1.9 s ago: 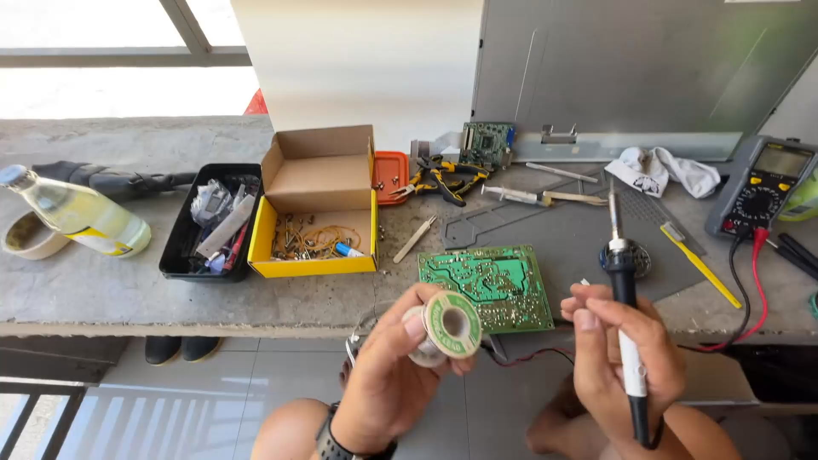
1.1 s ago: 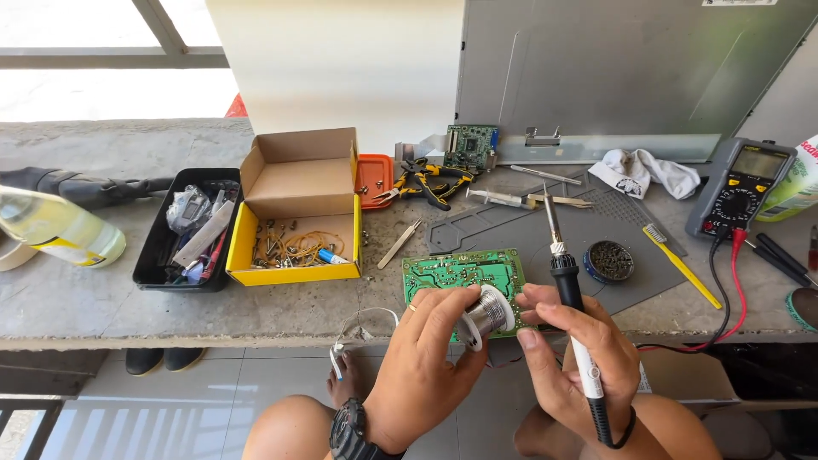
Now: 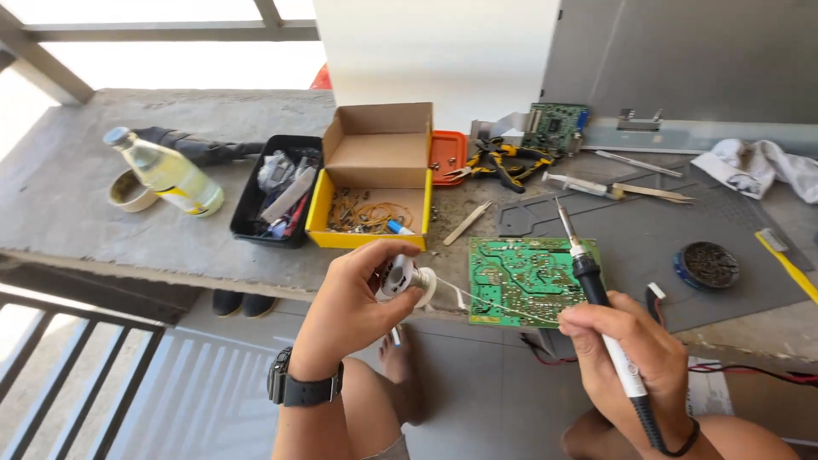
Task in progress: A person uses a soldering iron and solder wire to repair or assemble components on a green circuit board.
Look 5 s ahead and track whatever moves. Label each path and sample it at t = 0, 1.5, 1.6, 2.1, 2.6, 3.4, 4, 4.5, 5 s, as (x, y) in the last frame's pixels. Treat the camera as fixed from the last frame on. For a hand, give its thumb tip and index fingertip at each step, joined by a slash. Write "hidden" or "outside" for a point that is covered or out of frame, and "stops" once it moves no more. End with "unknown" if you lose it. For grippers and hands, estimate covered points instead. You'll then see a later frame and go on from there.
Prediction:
black and white soldering iron: (597, 296) (620, 291) (623, 286) (750, 271) (806, 258) (613, 256) (582, 255) (594, 257) (746, 225)
white spool of solder wire: (406, 281) (360, 268) stops
round blue tin of tip cleaner: (707, 267) (707, 267) (707, 267) (707, 267) (707, 267) (574, 265) (545, 263) (555, 263) (696, 239)
left hand: (421, 286)/(423, 257) (557, 299)/(556, 302) (563, 301)/(561, 309) (504, 270)/(517, 262) (507, 259)/(509, 258) (527, 271)/(528, 271) (507, 279)/(504, 279) (511, 280)/(510, 280) (502, 264)/(498, 270)
right hand: (569, 325)/(571, 318) (584, 308)/(592, 302) (593, 312)/(599, 302) (729, 284)/(736, 278) (718, 286)/(777, 242) (562, 293)/(582, 257) (538, 288)/(551, 261) (547, 290)/(564, 261) (658, 259)/(716, 220)

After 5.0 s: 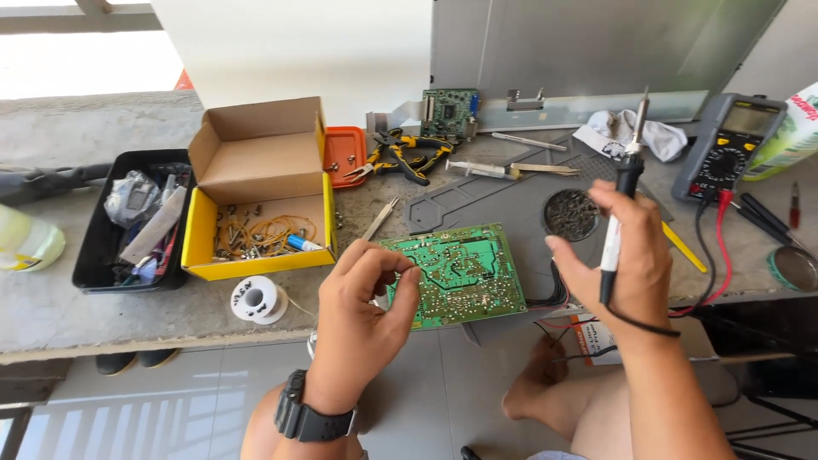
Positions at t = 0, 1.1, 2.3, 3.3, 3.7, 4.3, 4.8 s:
black and white soldering iron: (624, 195) (540, 239) (603, 261) (597, 265) (594, 265) (588, 263) (585, 263)
left hand: (413, 271)/(409, 279) (442, 259)/(434, 267) (468, 254)/(463, 255) stops
right hand: (557, 237)/(600, 195) (493, 320)/(522, 244) (611, 252)/(604, 252) (602, 255)/(598, 256) (599, 255)/(593, 255) (589, 252)/(584, 257) (587, 253)/(583, 257)

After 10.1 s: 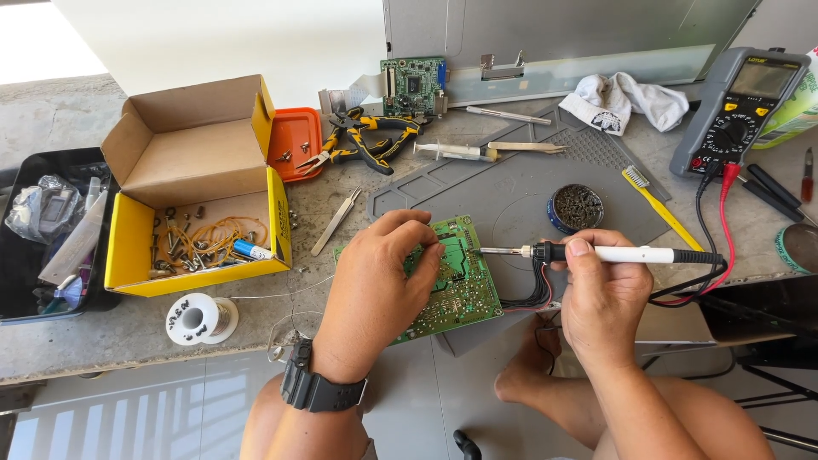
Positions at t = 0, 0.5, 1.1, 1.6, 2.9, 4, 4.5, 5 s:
black and white soldering iron: (571, 253) (572, 253) (569, 254) (571, 254) (569, 253) (580, 252) (583, 246) (683, 225)
left hand: (435, 246)/(435, 249) (436, 247)/(435, 249) (435, 246)/(436, 249) (437, 247)/(436, 251) (436, 247)/(435, 249) (436, 246)/(436, 249) (432, 245)/(432, 246) (387, 233)/(384, 228)
right hand: (573, 240)/(567, 245) (575, 240)/(568, 245) (571, 241)/(565, 245) (574, 241)/(569, 245) (574, 242)/(568, 244) (581, 237)/(577, 240) (586, 236)/(582, 235) (678, 220)/(683, 218)

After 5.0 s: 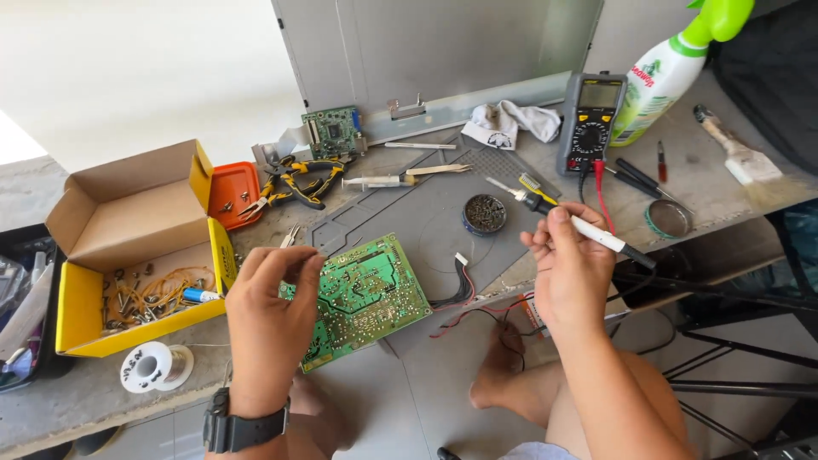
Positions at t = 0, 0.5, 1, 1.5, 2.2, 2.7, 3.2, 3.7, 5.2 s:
black and white soldering iron: (562, 216) (503, 223) (518, 205) (523, 207) (512, 231) (497, 238) stops
flux syringe: (380, 181) (380, 181) (380, 181) (382, 169) (355, 225) (340, 213) (366, 229) (376, 229) (375, 232)
left hand: (318, 261)/(315, 256) (253, 286)/(234, 266) (369, 215)/(374, 204) (363, 183)/(365, 180) (343, 219)/(336, 180) (352, 222)/(344, 181) (351, 198)/(375, 230) stops
right hand: (557, 212)/(562, 210) (537, 228)/(520, 221) (537, 210)/(533, 202) (543, 214)/(536, 208) (541, 236)/(526, 228) (524, 238)/(510, 235) stops

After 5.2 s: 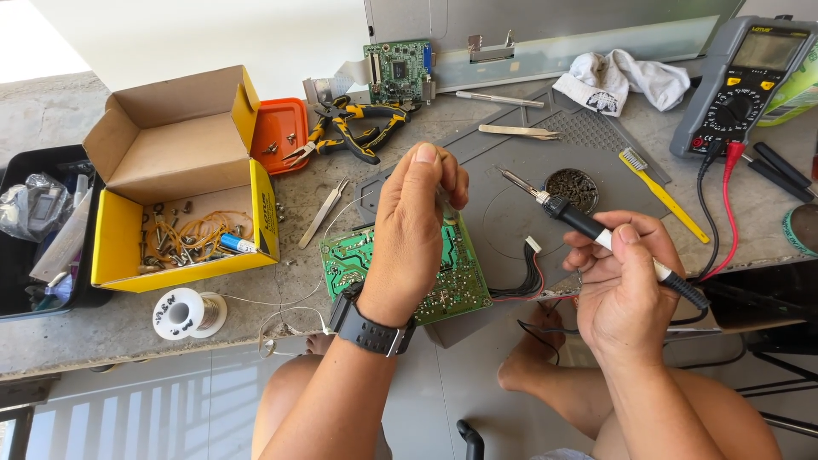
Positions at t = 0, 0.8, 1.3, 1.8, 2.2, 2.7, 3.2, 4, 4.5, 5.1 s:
flux syringe: (445, 202) (451, 209) (449, 210) (421, 218) (442, 236) (444, 230) (446, 230) (458, 240) stops
left hand: (427, 149)/(445, 191) (438, 158)/(454, 200) (434, 161)/(452, 200) (394, 172)/(418, 209) (427, 191)/(445, 234) (429, 182)/(448, 223) (435, 180)/(452, 222) (449, 190)/(463, 237) (453, 186)/(468, 232) (450, 184)/(463, 229)

